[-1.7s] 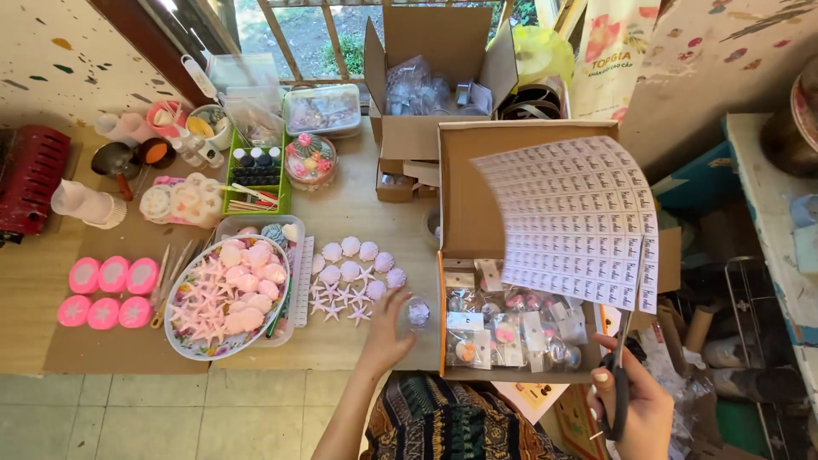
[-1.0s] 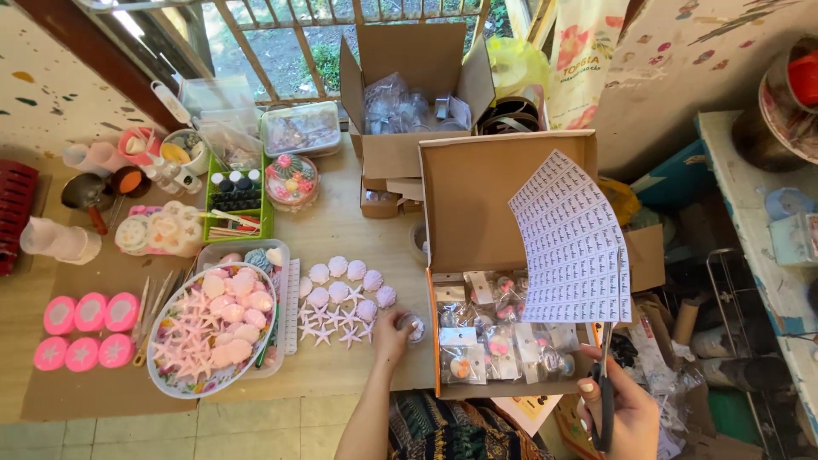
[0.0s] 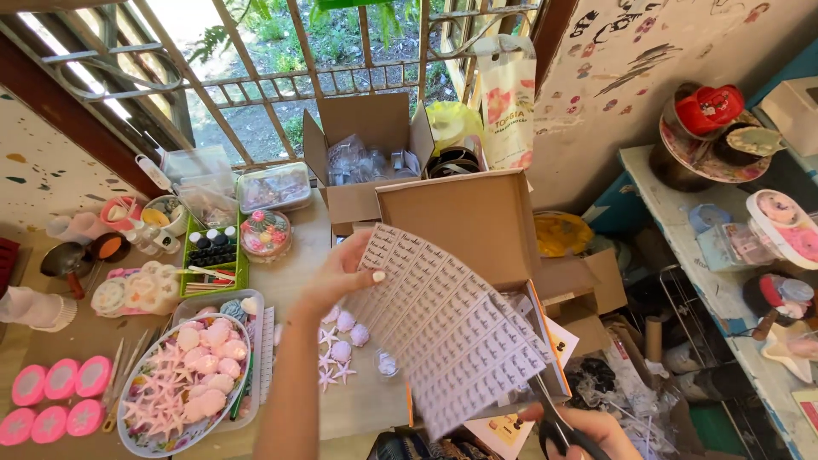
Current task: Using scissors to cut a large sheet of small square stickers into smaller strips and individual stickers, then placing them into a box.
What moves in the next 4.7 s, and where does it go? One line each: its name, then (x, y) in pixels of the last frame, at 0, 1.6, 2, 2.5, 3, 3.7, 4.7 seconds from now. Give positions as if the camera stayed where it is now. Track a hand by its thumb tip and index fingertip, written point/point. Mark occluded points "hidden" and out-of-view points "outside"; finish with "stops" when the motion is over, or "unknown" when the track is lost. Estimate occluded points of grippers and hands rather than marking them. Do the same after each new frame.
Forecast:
black-handled scissors: (550, 411) outside hidden hidden hidden (546, 454) (517, 420)
large sheet of square stickers: (445, 326) (420, 376) (416, 374) (413, 373) (415, 401) stops
left hand: (379, 266)/(381, 229) (401, 310)/(415, 310) (401, 310)/(413, 310) (396, 313)/(407, 313) (422, 355)/(418, 348) (413, 349)/(415, 345) (420, 348)/(424, 349)
right hand: (571, 449)/(535, 417) (556, 458)/(543, 417) outside/(547, 424) unknown

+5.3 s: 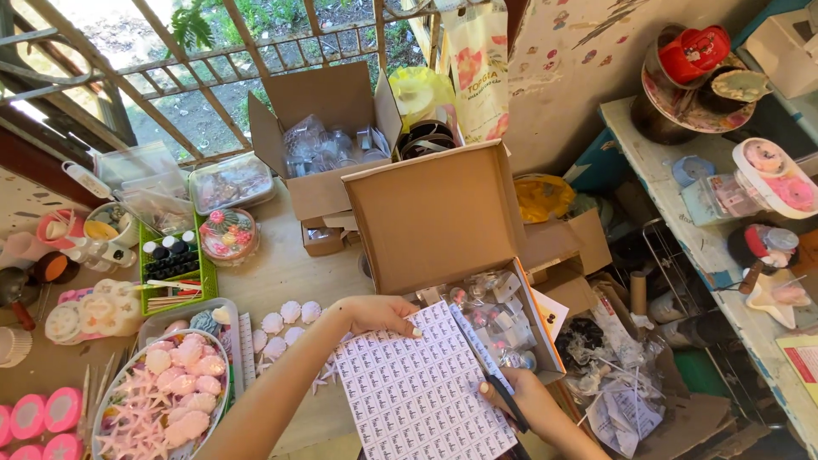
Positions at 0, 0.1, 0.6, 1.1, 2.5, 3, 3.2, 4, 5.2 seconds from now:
black-handled scissors: (489, 373) (492, 369) (538, 351) (556, 355) (560, 292) (506, 376) (511, 371) (515, 375) (512, 384)
large sheet of square stickers: (419, 390) (421, 388) (456, 385) (455, 336) (421, 288) (358, 242) (371, 251) stops
narrow sticker strip: (474, 340) (481, 342) (521, 355) hidden hidden hidden hidden hidden hidden
left hand: (417, 335)/(427, 338) (415, 336)/(425, 337) (433, 332)/(444, 328) (445, 314)/(452, 309) (391, 333)/(388, 314) (340, 302)/(337, 279) (350, 307)/(345, 282) (352, 315)/(344, 286) (350, 318)/(343, 287)
right hand: (483, 382)/(487, 392) (494, 373)/(493, 385) (567, 354)/(516, 364) (614, 365)/(523, 353) (518, 317)/(541, 292) (518, 396)/(495, 368) (521, 406)/(497, 352) (526, 414)/(497, 356) (517, 415)/(498, 356)

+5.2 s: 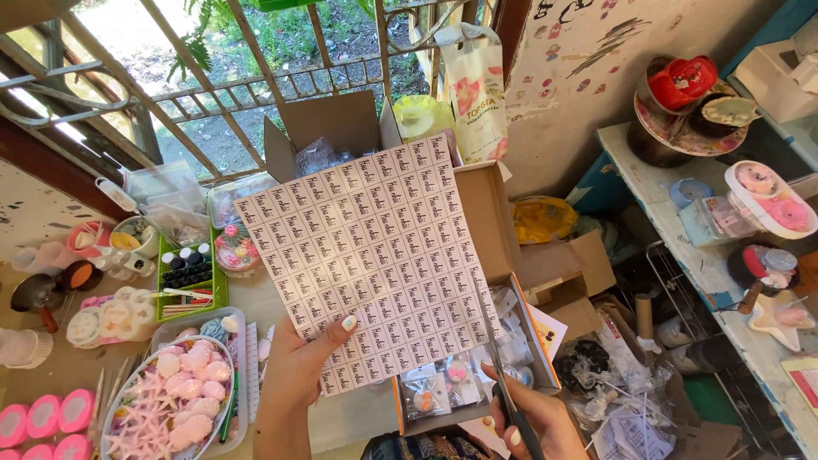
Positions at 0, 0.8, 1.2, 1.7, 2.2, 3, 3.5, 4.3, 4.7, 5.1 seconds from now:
black-handled scissors: (505, 394) (500, 392) (501, 397) (504, 392) (509, 397) (507, 407) (522, 387) (511, 398) (505, 390) (508, 370)
large sheet of square stickers: (373, 264) (371, 267) (373, 268) (396, 285) (401, 302) (400, 315) (428, 336) (416, 343) (414, 340) (427, 360)
left hand: (349, 323)/(343, 294) (345, 324)/(341, 295) (345, 325)/(342, 295) (368, 348)/(364, 309) (372, 365)/(369, 316) (371, 371)/(366, 317) (385, 386)/(384, 330) (380, 400)/(374, 340) (379, 398)/(376, 345) (393, 410)/(389, 355)
right hand: (507, 422)/(493, 367) (499, 424)/(496, 374) (496, 430)/(493, 374) (507, 422)/(488, 390) (505, 421)/(495, 395) (495, 430)/(496, 390) (519, 415)/(512, 382) (499, 416)/(486, 381) (494, 408)/(484, 387) (501, 386)/(486, 379)

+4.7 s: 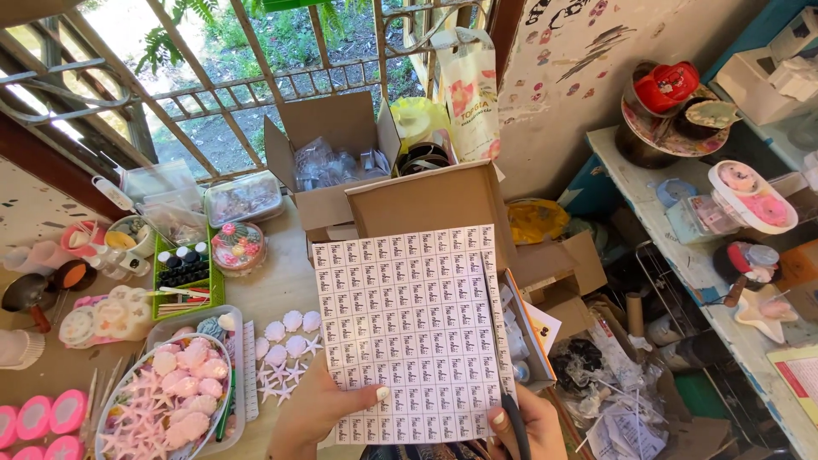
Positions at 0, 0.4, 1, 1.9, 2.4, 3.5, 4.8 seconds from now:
black-handled scissors: (502, 386) (505, 367) (486, 379) (477, 389) (480, 389) (487, 401) (496, 408)
large sheet of square stickers: (413, 337) (426, 357) (416, 368) (378, 294) (380, 292) (374, 292) (404, 318)
left hand: (379, 394)/(375, 343) (393, 406)/(388, 353) (388, 411)/(392, 373) (369, 345)/(362, 311) (369, 345)/(366, 312) (367, 350)/(352, 306) (385, 372)/(374, 325)
right hand: (492, 403)/(482, 384) (498, 382)/(483, 376) (475, 384)/(464, 388) (486, 420)/(461, 388) (497, 418)/(461, 387) (488, 434)/(476, 401) (494, 421)/(475, 400)

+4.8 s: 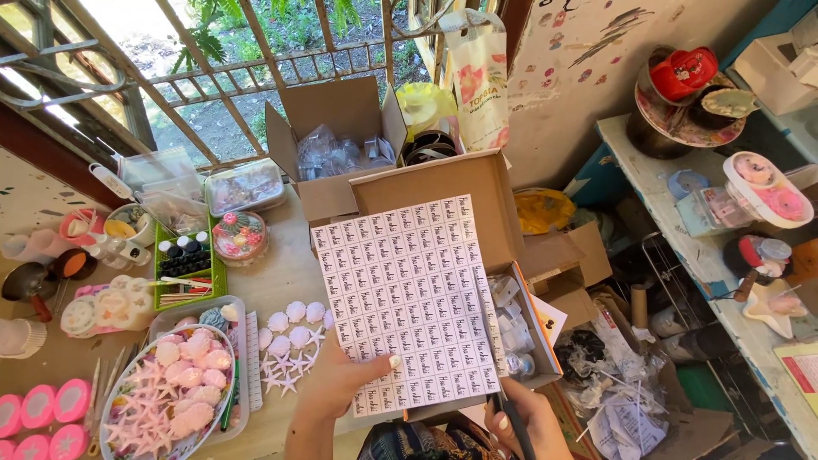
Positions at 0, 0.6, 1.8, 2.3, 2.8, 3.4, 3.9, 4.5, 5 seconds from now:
black-handled scissors: (501, 396) (501, 401) (502, 386) (500, 385) (512, 372) (501, 369) (492, 360) (475, 395) (483, 388)
large sheet of square stickers: (409, 307) (407, 308) (417, 329) (415, 331) (433, 344) (430, 353) (427, 348) (364, 295) (374, 288)
left hand: (390, 360)/(378, 313) (389, 364)/(381, 315) (395, 385)/(386, 333) (394, 386)/(387, 334) (408, 397)/(397, 340) (410, 400)/(411, 363) (408, 392)/(411, 364) (372, 342)/(362, 317) (376, 347)/(364, 305)
right hand: (499, 410)/(479, 388) (494, 415)/(483, 390) (495, 403)/(480, 374) (488, 402)/(477, 381) (502, 392)/(488, 373) (490, 373)/(476, 378) (479, 364)/(468, 376) (478, 415)/(458, 394) (503, 423)/(465, 388)

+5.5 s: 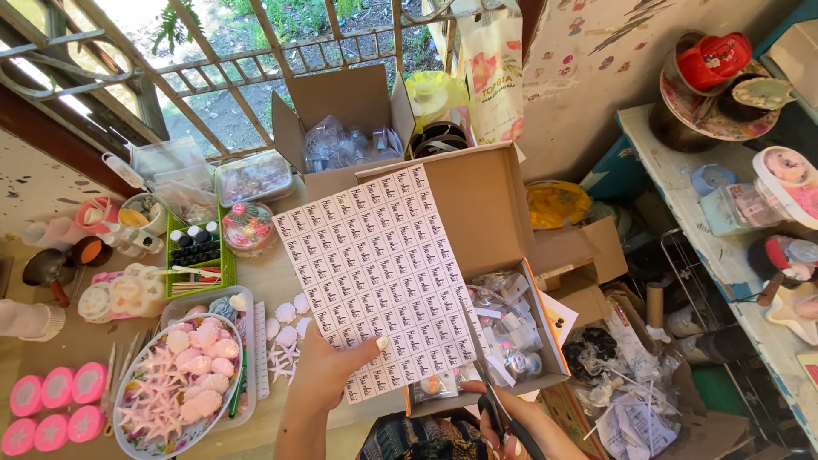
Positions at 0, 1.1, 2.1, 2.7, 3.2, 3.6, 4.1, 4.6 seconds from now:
black-handled scissors: (487, 386) (494, 397) (514, 414) (511, 418) (513, 417) (530, 399) (520, 404) (518, 402)
large sheet of square stickers: (377, 281) (377, 285) (424, 310) (416, 311) (413, 311) (446, 344) (435, 344) (433, 342)
left hand: (380, 343)/(369, 301) (379, 348)/(371, 308) (410, 367)/(402, 318) (406, 372)/(398, 320) (404, 374)/(394, 318) (425, 397)/(423, 347) (420, 399)/(411, 339) (419, 402)/(410, 339)
right hand: (493, 407)/(470, 386) (496, 436)/(483, 397) (512, 434)/(490, 394) (504, 429)/(491, 389) (500, 426)/(493, 385) (527, 426)/(529, 385) (513, 429)/(495, 379) (507, 424)/(497, 379)

